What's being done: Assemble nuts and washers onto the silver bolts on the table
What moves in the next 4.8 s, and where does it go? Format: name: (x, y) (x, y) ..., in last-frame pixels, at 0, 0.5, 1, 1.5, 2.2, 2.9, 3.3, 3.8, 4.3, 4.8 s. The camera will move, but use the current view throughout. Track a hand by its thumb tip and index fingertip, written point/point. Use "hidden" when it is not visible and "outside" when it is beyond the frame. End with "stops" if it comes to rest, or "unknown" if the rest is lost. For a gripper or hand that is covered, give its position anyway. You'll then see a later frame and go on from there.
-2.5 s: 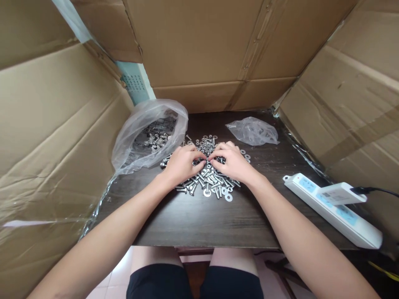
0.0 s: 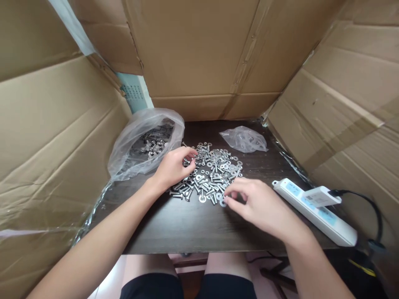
small silver washer: hidden (219, 189) (203, 158) (201, 160) (201, 160) hidden hidden hidden hidden hidden
left hand: (192, 161)/(197, 156) (195, 163)/(199, 159) (196, 163)/(199, 161) (197, 161)/(199, 161) (200, 163)/(202, 158) (191, 158)/(189, 154) (193, 163)/(190, 160) (197, 166)/(196, 163) (198, 162)/(199, 159) (201, 160)/(201, 159)
right hand: (229, 196)/(227, 199) (221, 191)/(217, 190) (208, 158)/(205, 159) (204, 162)/(198, 159) (205, 160)/(202, 161) (202, 164)/(199, 163) (203, 160)/(203, 162) (202, 161)/(200, 155) stops

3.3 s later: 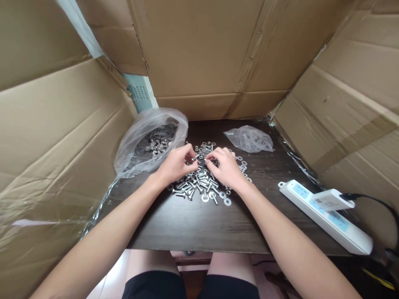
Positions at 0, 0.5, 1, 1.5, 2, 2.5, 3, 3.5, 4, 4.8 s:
silver bolt: (195, 159) (199, 161) (202, 158) (203, 159) (203, 159) (206, 161) (205, 160) (206, 159) (205, 160) (203, 162)
left hand: (196, 163)/(194, 160) (200, 165)/(199, 163) (201, 162)/(202, 159) (204, 160)/(204, 159) (203, 160)/(204, 160) (206, 162)/(207, 163) (205, 161)/(205, 161) (206, 164)/(209, 157) (206, 164)/(206, 158) (203, 164)/(203, 162)
right hand: (206, 160)/(206, 162) (205, 160)/(203, 155) (206, 161)/(203, 157) (207, 161)/(203, 156) (206, 160)/(204, 159) (210, 158)/(215, 171) (213, 165)/(212, 168) (211, 158)/(212, 165) (211, 161)/(209, 160) (208, 161)/(205, 165)

